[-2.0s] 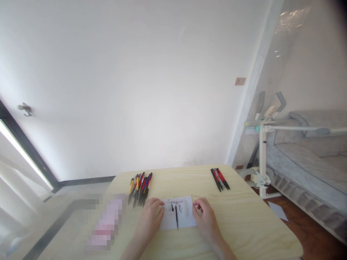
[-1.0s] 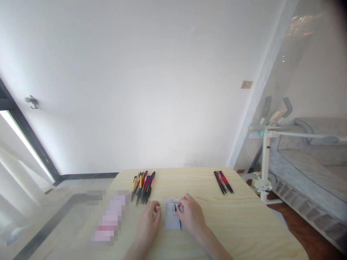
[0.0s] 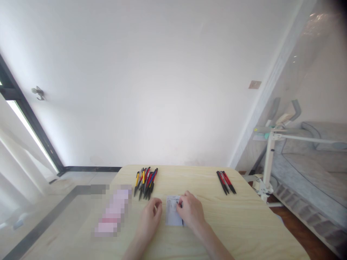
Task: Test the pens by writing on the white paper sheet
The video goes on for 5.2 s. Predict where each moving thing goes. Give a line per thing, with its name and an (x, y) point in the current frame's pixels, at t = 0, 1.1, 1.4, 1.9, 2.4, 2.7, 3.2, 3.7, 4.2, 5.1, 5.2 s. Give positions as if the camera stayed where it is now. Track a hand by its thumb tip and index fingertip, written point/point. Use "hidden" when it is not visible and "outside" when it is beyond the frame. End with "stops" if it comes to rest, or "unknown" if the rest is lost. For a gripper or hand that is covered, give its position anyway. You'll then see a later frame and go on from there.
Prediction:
small black pen part: (177, 203) (177, 203) (177, 202) (177, 202) (177, 202) (177, 203) (179, 201) (179, 196) (182, 195) (200, 201) (200, 202)
right hand: (181, 203)/(180, 206) (181, 203)/(180, 207) (181, 203)/(181, 207) (181, 203)/(181, 207) (180, 203)/(180, 207) (181, 204)/(180, 207) (182, 202)/(180, 205) (183, 198)/(181, 201) (185, 198)/(184, 201) (203, 203)/(202, 202) (203, 204)/(202, 205)

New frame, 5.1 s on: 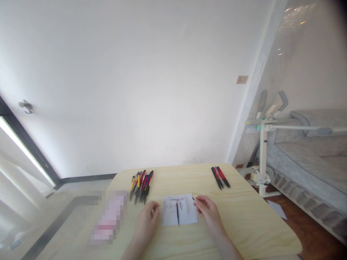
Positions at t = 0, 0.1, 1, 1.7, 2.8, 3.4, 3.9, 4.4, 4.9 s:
small black pen part: (194, 199) (193, 200) (192, 203) (192, 204) (188, 207) (186, 209) stops
left hand: (159, 209)/(160, 210) (160, 209)/(161, 210) (169, 202)/(169, 206) (169, 204)/(171, 205) (172, 219)/(168, 220) (171, 220)/(171, 223) (170, 218)/(169, 221) stops
right hand: (196, 201)/(195, 200) (196, 201)/(196, 203) (194, 205)/(194, 204) (194, 205)/(194, 204) (191, 207)/(190, 208) (189, 209)/(187, 210) stops

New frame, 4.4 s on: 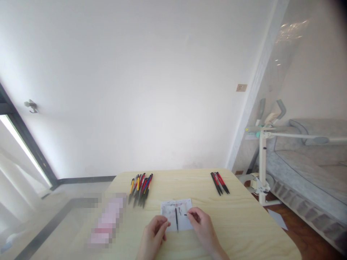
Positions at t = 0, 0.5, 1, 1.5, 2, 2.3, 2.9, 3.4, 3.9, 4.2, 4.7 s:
small black pen part: (186, 214) (186, 216) (186, 214) (175, 220) (171, 221) (170, 222) stops
right hand: (189, 215)/(187, 217) (189, 214)/(187, 217) (190, 215)/(188, 215) (180, 221)/(177, 217) (175, 221)/(173, 221) (174, 222)/(172, 222) (172, 223)/(169, 220) (170, 225)/(168, 223) (170, 225)/(167, 224) stops

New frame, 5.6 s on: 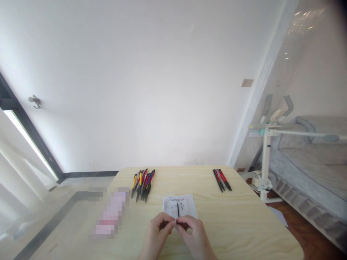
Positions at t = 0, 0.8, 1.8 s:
small black pen part: (175, 220) (197, 206) (198, 206)
left hand: (175, 222)/(174, 225) (163, 207)/(164, 202) (166, 208)/(167, 201)
right hand: (177, 225)/(174, 224) (197, 211)/(196, 209) (199, 210)/(197, 210)

